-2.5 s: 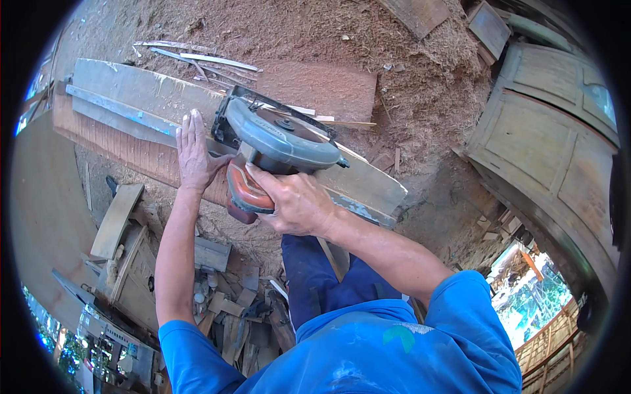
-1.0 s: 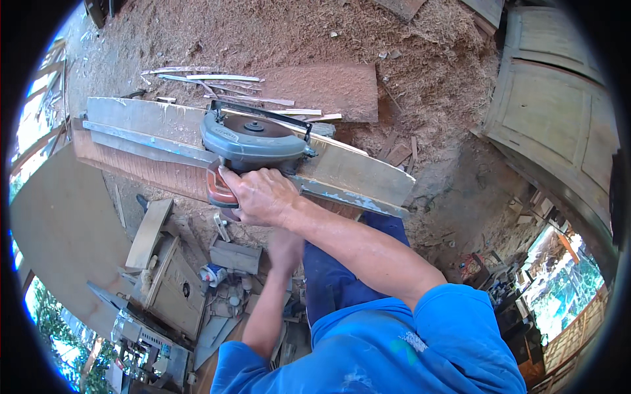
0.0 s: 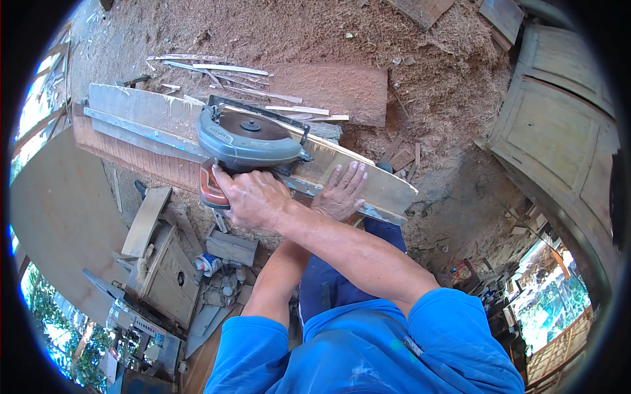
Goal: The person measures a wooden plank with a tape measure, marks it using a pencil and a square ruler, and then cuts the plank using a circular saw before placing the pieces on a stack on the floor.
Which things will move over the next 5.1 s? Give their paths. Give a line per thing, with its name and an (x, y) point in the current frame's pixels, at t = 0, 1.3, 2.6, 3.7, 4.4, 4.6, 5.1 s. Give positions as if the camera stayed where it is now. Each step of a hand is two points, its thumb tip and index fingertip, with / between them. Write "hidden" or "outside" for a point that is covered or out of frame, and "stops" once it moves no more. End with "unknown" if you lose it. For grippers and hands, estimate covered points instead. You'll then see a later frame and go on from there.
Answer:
grey and red circular saw: (246, 146) (229, 140) (213, 138) (494, 137) (455, 132) stops
left hand: (362, 201)/(364, 175) (362, 201)/(364, 174) (357, 199)/(356, 172) (349, 198)/(345, 172) (354, 202)/(353, 173) (356, 200)/(358, 172) (362, 188)/(366, 161)
right hand: (230, 208)/(224, 167) (213, 200)/(206, 161) (173, 190)/(186, 175) (442, 147)/(443, 143) (429, 143)/(428, 144) (429, 144)/(431, 144) (413, 166)/(408, 161)

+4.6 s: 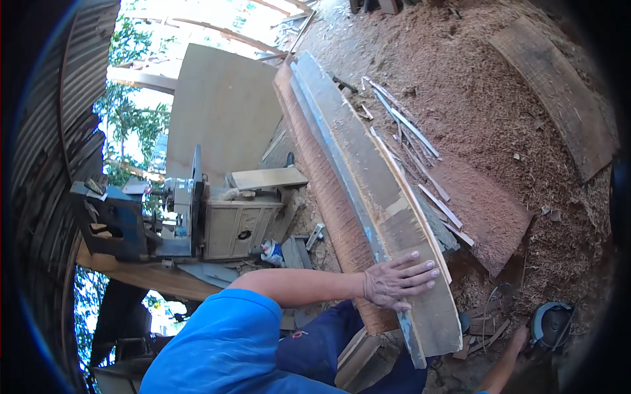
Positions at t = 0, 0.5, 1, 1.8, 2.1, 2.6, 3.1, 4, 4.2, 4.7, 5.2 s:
long grey guide board with blue strip: (373, 192) (373, 192) (344, 151) (319, 159) (336, 171) (364, 168) (315, 145) stops
short wooden plank with dark saw marks: hidden hidden (400, 203) (387, 194) (377, 265) outside outside outside outside outside outside
left hand: (405, 307)/(429, 282) (420, 304)/(445, 279) (388, 262)/(379, 228) (332, 215)/(336, 217) (337, 209)/(342, 213) (345, 190)/(347, 201) (370, 307)/(379, 298) (171, 179)/(171, 180) (193, 179)/(193, 180) (206, 170)/(201, 167) (234, 153)/(225, 141)
right hand: (515, 331)/(516, 332) (481, 322)/(482, 317) (429, 331)/(437, 317) (402, 257)/(434, 205) (371, 325)/(385, 331) outside outside outside outside outside outside

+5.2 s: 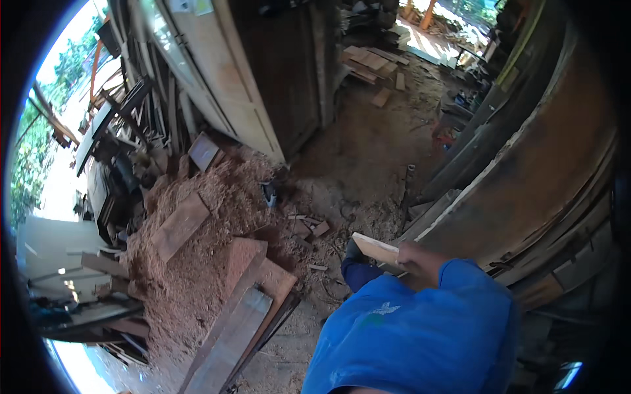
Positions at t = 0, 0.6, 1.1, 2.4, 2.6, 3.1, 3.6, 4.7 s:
short wooden plank with dark saw marks: (383, 252) (398, 258) hidden (425, 78) (417, 62) (406, 55) (402, 64) (387, 71)
pale tape measure with black strap: hidden (302, 223) (313, 168) (379, 113) (383, 92) (410, 58) (403, 69) (383, 81)
left hand: (224, 392)/outside (312, 216)/(314, 217) (328, 160)/(324, 166) (384, 108)/(381, 112) (383, 87)/(381, 90) (405, 55)/(409, 57) (399, 66)/(400, 69) (381, 77)/(381, 81)
right hand: (398, 262)/(404, 254) (401, 279)/(406, 284) (407, 222)/(411, 229) (431, 82)/(434, 85) (417, 62)/(419, 66) (407, 59)/(406, 62) (408, 61)/(408, 64) (398, 69)/(391, 64)

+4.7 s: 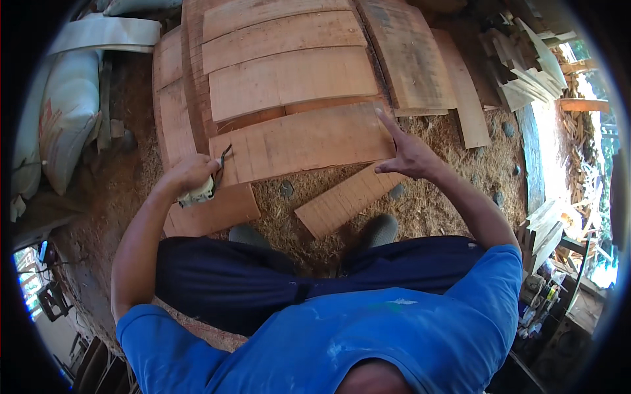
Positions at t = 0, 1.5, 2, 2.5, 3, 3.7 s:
short wooden plank with dark saw marks: (301, 143) (300, 137) (298, 133) (300, 133) (302, 132) (304, 125)
pale tape measure with black strap: (198, 192) (200, 188) (200, 184) (203, 182) (204, 178) (202, 169)
left hand: (219, 162)/(210, 177) (225, 168)/(214, 173) (224, 165)/(215, 169) (228, 162)/(217, 168) (228, 153)/(217, 158) (223, 139)/(211, 149)
right hand: (377, 167)/(380, 118) (372, 140)/(388, 106) (371, 135)/(388, 109) (376, 135)/(383, 119) (379, 132)/(388, 114) (379, 118)/(383, 106)

